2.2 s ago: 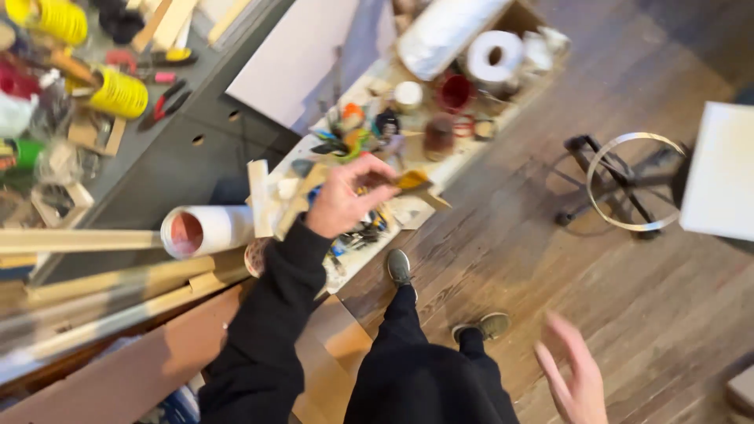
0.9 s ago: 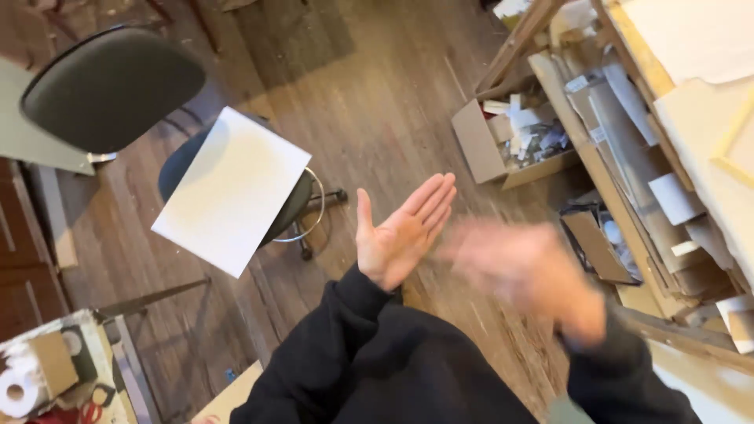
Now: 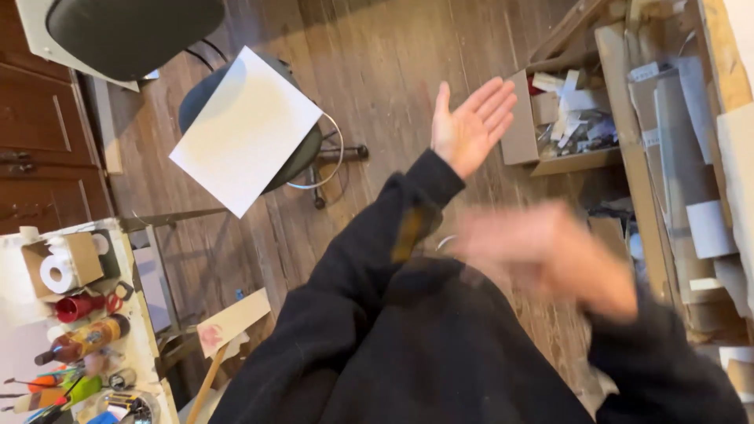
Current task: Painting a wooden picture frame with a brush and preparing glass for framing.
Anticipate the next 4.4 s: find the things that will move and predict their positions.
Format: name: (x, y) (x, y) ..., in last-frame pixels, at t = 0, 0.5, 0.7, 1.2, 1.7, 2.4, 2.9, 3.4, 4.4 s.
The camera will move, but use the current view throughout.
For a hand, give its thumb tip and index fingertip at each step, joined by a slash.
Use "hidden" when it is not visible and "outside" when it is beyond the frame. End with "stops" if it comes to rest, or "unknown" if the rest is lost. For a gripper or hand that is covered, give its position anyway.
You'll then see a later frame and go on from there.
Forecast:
wide wooden brush with orange bristles: (459, 239) (549, 118) (496, 153) (462, 198) (486, 209) (392, 15) (646, 257) outside (637, 204)
small light wooden picture frame: outside outside outside outside outside outside outside outside (509, 166)
left hand: (437, 85)/(495, 82) (497, 125)/(538, 145) (511, 139)/(536, 148) (455, 215)/(470, 182) (462, 185)/(505, 163) (412, 58)/(429, 32) (612, 272)/(613, 260) (730, 193)/(744, 200) (525, 205)/(526, 186)
right hand: (514, 237)/(492, 225) (555, 144)/(554, 151) (485, 209)/(486, 177) (654, 135)/(595, 73) (633, 150)/(559, 89) (620, 156)/(529, 108) (639, 274)/(655, 255) outside (655, 194)/(636, 183)

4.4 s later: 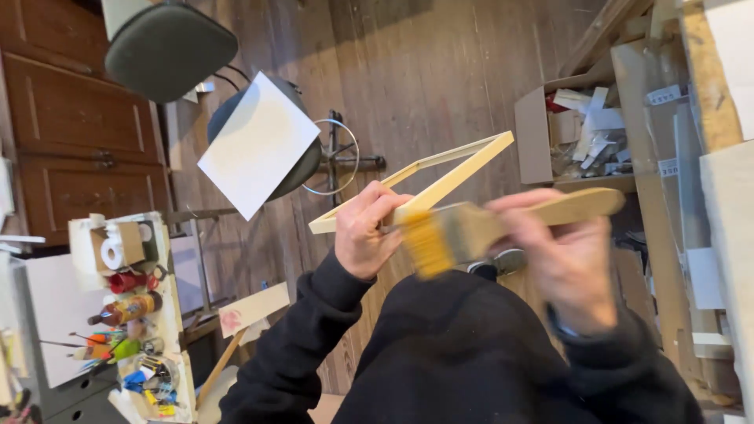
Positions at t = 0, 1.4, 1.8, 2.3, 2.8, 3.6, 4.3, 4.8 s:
wide wooden brush with orange bristles: (501, 226) (465, 142) (410, 142) (446, 94) (425, 95) (500, 146) (507, 170) (456, 113)
small light wooden picture frame: (412, 183) (359, 153) (377, 139) (390, 157) (375, 146) (314, 102) (298, 115) (250, 156)
left hand: (420, 220)/(414, 203) (256, 157)/(243, 156) (365, 155)/(347, 106) (393, 151)/(384, 137) (355, 146)/(341, 132) (191, 80)/(192, 86) (119, 55)/(164, 92) (144, 24)/(181, 51)
right hand: (515, 218)/(504, 207) (446, 131)/(451, 151) (392, 148)/(391, 138) (452, 63)/(446, 61) (439, 67)/(432, 60) (493, 128)/(498, 124) (496, 136)/(477, 139) (470, 111)/(460, 103)

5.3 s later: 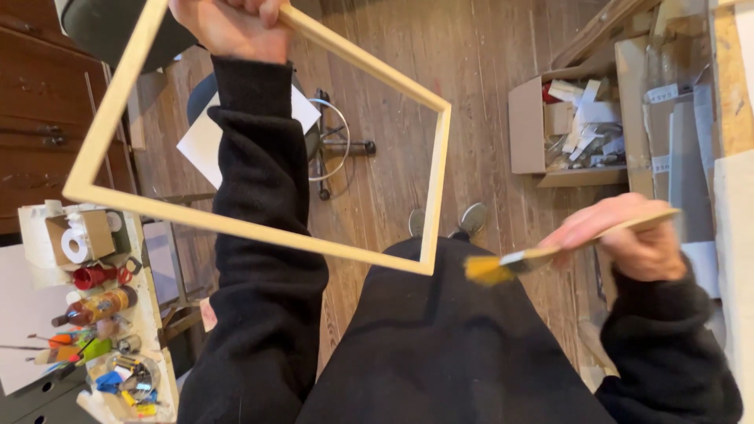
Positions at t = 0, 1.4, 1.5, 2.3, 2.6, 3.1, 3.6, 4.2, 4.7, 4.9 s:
wide wooden brush with orange bristles: (554, 250) (450, 92) (478, 63) (474, 138) (479, 98) (451, 41) outside (527, 14) (530, 43) (561, 89)
small light wooden picture frame: (271, 135) (435, 30) (435, 24) (425, 9) (445, 26) (485, 45) (480, 29) (438, 52) (423, 36) (408, 36)
left hand: outside/(221, 2) (308, 38)/outside (308, 35)/outside (273, 21)/outside (320, 44)/(331, 1) (339, 75)/(350, 29) (323, 98)/(334, 53) (333, 96)/(333, 50) (304, 88)/(298, 36) (283, 82)/(280, 32)
right hand: (596, 240)/(572, 246) (455, 74)/(442, 72) (483, 60)/(474, 53) (476, 139)/(472, 129) (488, 107)/(481, 87) (465, 23)/(447, 13) outside (530, 50)/(524, 13) (531, 59)/(525, 29) (570, 92)/(566, 92)

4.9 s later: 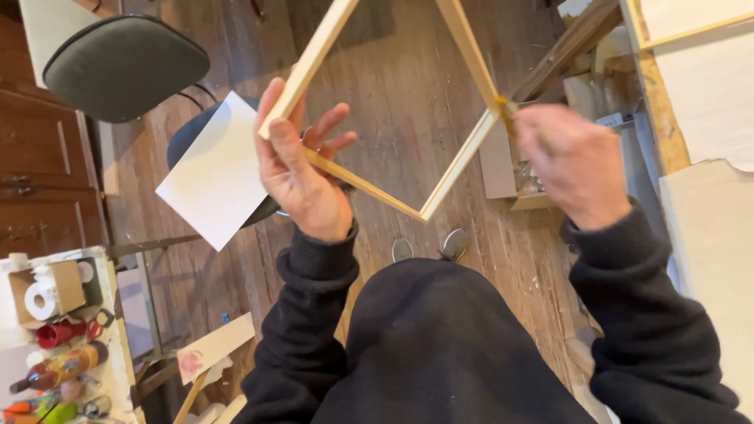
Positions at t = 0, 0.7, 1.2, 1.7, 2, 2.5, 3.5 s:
wide wooden brush with orange bristles: (521, 125) (546, 85) (573, 107) (460, 106) (451, 156) (474, 171) (479, 78)
small light wooden picture frame: (386, 88) (394, 156) (459, 140) (489, 139) (482, 116) (465, 102) (466, 104)
left hand: (278, 132)/(272, 88) (326, 153)/(284, 92) (393, 118)/(389, 82) (399, 117)/(398, 79) (391, 102)/(386, 60) (395, 89)/(388, 47) (406, 120)/(387, 76)
right hand: (529, 127)/(526, 127) (504, 87)/(495, 80) (626, 109)/(570, 65) (468, 102)/(446, 86) (458, 150)/(436, 144) (484, 160)/(465, 164) (503, 83)/(489, 59)

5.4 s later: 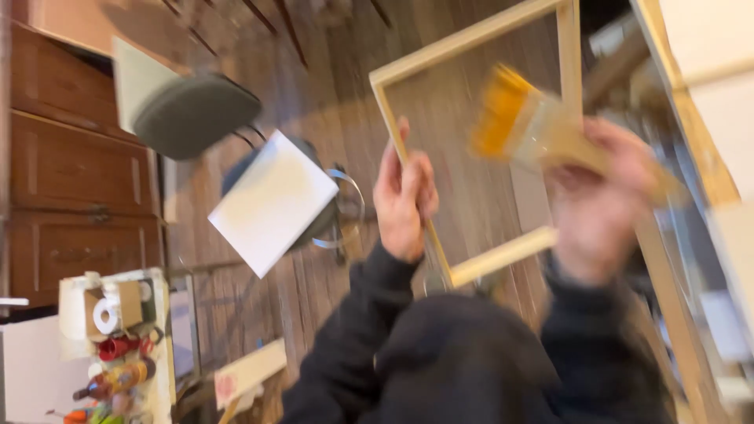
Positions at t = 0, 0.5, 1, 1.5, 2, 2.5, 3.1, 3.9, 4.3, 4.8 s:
wide wooden brush with orange bristles: (571, 141) (714, 162) outside (710, 222) (606, 213) (657, 100) (528, 175) (505, 203) (501, 200) (565, 186)
small light wooden picture frame: (483, 141) (550, 208) (488, 195) (458, 198) (419, 143) (512, 153) (574, 110) (559, 110) (523, 106) (509, 110)
left hand: (418, 169)/(403, 130) (402, 208)/(401, 154) (387, 234)/(378, 180) (362, 240)/(351, 195) (337, 198)/(324, 163) (392, 147)/(393, 116) (408, 156)/(430, 137) (386, 151)/(407, 130) (377, 149)/(386, 121) (388, 156)/(393, 121)

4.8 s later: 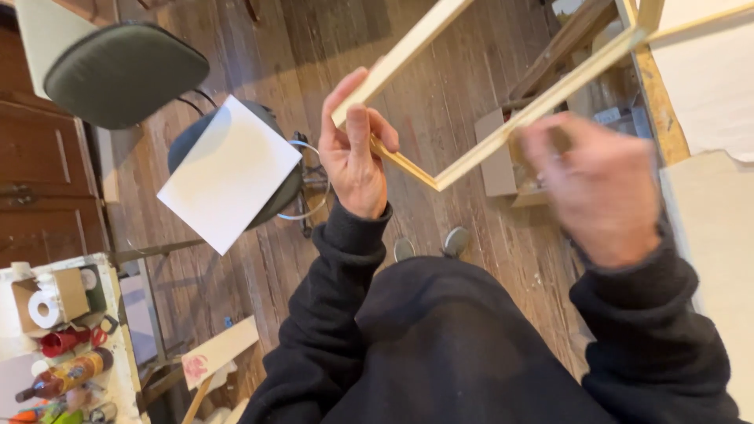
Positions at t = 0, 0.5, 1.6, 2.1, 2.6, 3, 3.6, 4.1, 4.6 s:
wide wooden brush with orange bristles: (542, 144) (574, 120) (595, 23) (621, 19) (465, 130) (512, 167) (612, 56) (659, 134) (695, 385)
small light wooden picture frame: (489, 59) (477, 74) (445, 127) (469, 119) (509, 91) (486, 112) (435, 143) (385, 145) (614, 274)
left hand: (356, 114)/(359, 74) (349, 134)/(354, 96) (303, 160)/(318, 133) (336, 155)/(345, 128) (362, 140)/(380, 112) (349, 142)/(361, 111) (393, 188)/(345, 155) (277, 157)/(263, 145) (659, 333)/(673, 330)
right hand: (532, 131)/(534, 136) (562, 119)/(563, 111) (573, 17)/(582, 3) (634, 21)/outside (472, 126)/(464, 105) (505, 159)/(487, 147) (605, 45)/(597, 38) (675, 103)/(632, 101) (703, 347)/(677, 334)

